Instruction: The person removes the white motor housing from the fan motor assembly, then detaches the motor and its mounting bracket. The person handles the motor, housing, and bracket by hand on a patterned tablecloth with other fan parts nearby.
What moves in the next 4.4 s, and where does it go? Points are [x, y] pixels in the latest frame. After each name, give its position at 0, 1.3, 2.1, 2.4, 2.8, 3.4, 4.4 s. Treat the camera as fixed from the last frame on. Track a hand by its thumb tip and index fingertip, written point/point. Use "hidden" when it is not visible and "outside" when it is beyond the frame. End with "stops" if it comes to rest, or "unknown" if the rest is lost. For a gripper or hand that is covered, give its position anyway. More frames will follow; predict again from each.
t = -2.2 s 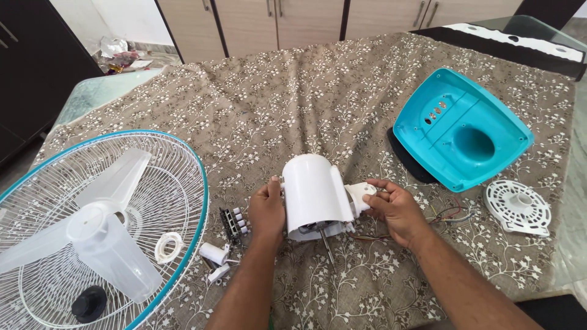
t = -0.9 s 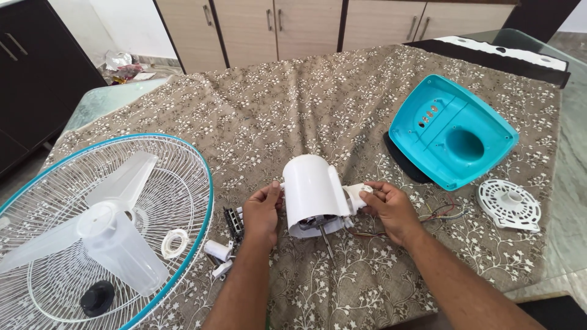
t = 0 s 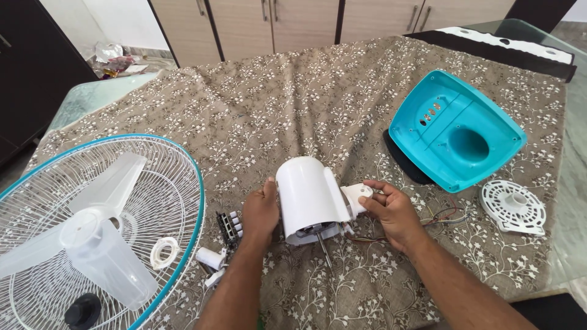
white motor housing: [309, 197] [309, 197] [312, 197] [312, 199] [314, 198] [314, 195] [320, 191]
metal fan motor with gearbox: [315, 229] [317, 231] [319, 230] [320, 230] [321, 228] [323, 226] [335, 226]
left hand: [269, 179]/[276, 206] [268, 185]/[282, 203] [273, 183]/[282, 206] [275, 185]/[284, 207] [279, 189]/[277, 186] [293, 198]/[273, 183] [323, 191]/[302, 186]
right hand: [361, 201]/[363, 184] [365, 201]/[365, 183] [363, 202]/[365, 182] [363, 202]/[364, 183] [364, 201]/[363, 187] [366, 199]/[370, 183] [336, 228]/[337, 246]

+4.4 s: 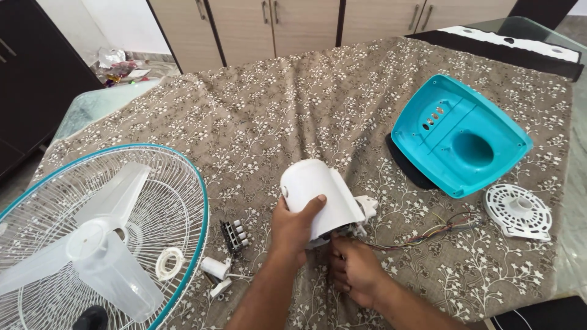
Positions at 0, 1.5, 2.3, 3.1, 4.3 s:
white motor housing: [320, 198] [316, 205] [319, 208] [313, 210] [257, 166]
metal fan motor with gearbox: [337, 233] [350, 239] hidden hidden [359, 228]
white plastic mounting bracket: [366, 206] [360, 205] hidden [356, 207] [367, 194]
left hand: [323, 199]/[302, 192] [273, 200]/[302, 188] [288, 203]/[307, 186] [286, 212]/[264, 175] [250, 187]/[230, 201]
right hand: [337, 235]/[339, 253] [339, 245]/[338, 258] [336, 249]/[334, 239] [342, 251]/[340, 250] [390, 246]/[390, 248]

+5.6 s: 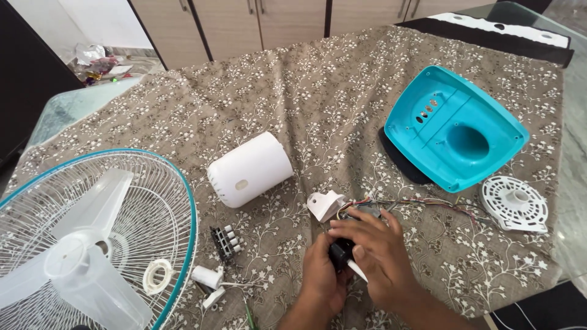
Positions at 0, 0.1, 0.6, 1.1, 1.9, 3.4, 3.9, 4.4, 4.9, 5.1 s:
left hand: [326, 233]/[341, 234] [325, 233]/[341, 234] [323, 232]/[339, 235] [327, 232]/[341, 234] [328, 232]/[343, 236] [330, 237]/[340, 235] [333, 238]/[341, 234] [336, 225]/[338, 226] [342, 273]/[326, 232] [343, 274]/[323, 235]
right hand: [353, 247]/[333, 231] [347, 249]/[331, 230] [342, 247]/[333, 233] [359, 230]/[342, 238] [368, 268]/[358, 297] [380, 266]/[373, 295] [369, 284]/[378, 272] [383, 259]/[376, 285] [371, 260]/[365, 291] [378, 256]/[369, 280]

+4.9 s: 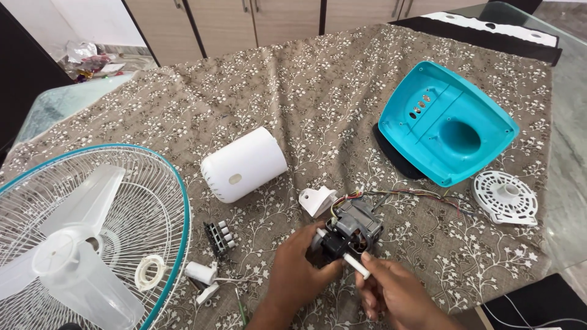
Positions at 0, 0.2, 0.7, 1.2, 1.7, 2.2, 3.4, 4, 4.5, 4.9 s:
metal fan motor with gearbox: [353, 228] [353, 229] [352, 235] [351, 236] [350, 235] [350, 236] [361, 243] [364, 257] [368, 238] [368, 235]
white plastic mounting bracket: [316, 201] [314, 201] [316, 204] [313, 205] [312, 205] [312, 206] [332, 192] [359, 194] [366, 187] [366, 187]
left hand: [339, 265]/[323, 225] [339, 266]/[320, 229] [345, 275]/[321, 232] [345, 274]/[320, 232] [348, 271]/[320, 236] [345, 270]/[321, 232] [342, 270]/[329, 225] [330, 266]/[344, 233] [327, 247]/[316, 214] [341, 258]/[327, 266]
right hand: [368, 253]/[362, 283] [375, 249]/[366, 273] [394, 256]/[380, 222] [422, 244]/[359, 218] [414, 251]/[360, 229] [398, 229]/[362, 234] [393, 226]/[403, 223] [367, 212]/[363, 210] [375, 193]/[362, 201] [375, 190]/[370, 197]

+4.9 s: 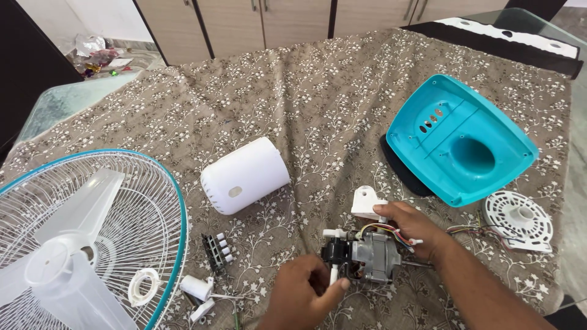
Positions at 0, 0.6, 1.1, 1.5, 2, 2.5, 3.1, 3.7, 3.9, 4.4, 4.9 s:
metal fan motor with gearbox: [369, 256] [362, 252] [365, 250] [367, 254] [362, 251] [361, 250] [364, 247] [340, 243] [321, 241] [315, 239] [322, 236]
white plastic mounting bracket: [368, 203] [368, 203] [371, 202] [370, 203] [373, 206] [382, 209] [383, 208] [375, 224] [368, 229] [362, 226] [364, 223]
left hand: [340, 281]/[325, 288] [329, 286]/[322, 287] [330, 290]/[321, 285] [322, 280]/[328, 273] [319, 274]/[324, 276] [312, 258]/[316, 257] [322, 264]/[314, 252] [296, 229]/[302, 245] [279, 218]/[286, 234] [264, 215]/[280, 234] [279, 225]/[277, 212]
right hand: [378, 207]/[372, 213] [378, 207]/[371, 213] [384, 207]/[375, 210] [384, 209]/[370, 212] [379, 204]/[376, 213] [387, 208]/[379, 208] [391, 208]/[382, 211] [379, 221]/[369, 228] [368, 226]/[357, 235] [375, 221]/[370, 237] [377, 220]/[372, 224]

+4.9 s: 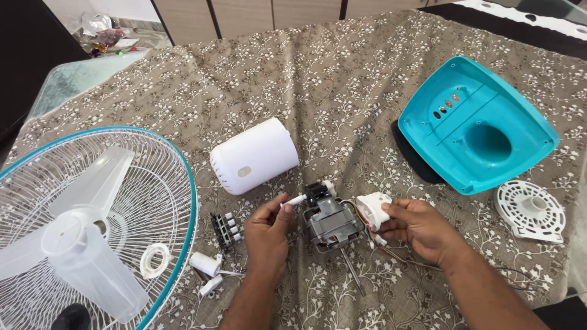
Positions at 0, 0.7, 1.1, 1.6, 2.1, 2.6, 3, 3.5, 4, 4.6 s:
white plastic mounting bracket: [373, 209] [354, 192] [356, 188] [350, 186] [348, 182] [349, 181] [350, 181] [349, 181] [351, 182] [385, 205]
left hand: [290, 207]/[288, 195] [286, 214]/[291, 226] [281, 212]/[293, 203] [282, 194]/[312, 201] [281, 197]/[310, 199] [276, 189]/[314, 192] [283, 194]/[309, 189] [280, 186]/[297, 193] [286, 188]/[301, 196] [294, 206]/[299, 218]
right hand: [387, 206]/[382, 210] [370, 192]/[383, 168] [322, 215]/[327, 206] [323, 216]/[330, 204] [323, 215]/[328, 201] [323, 216]/[328, 200] [322, 222]/[328, 200] [323, 223]/[329, 201] [322, 226]/[329, 200] [327, 214]/[346, 195]

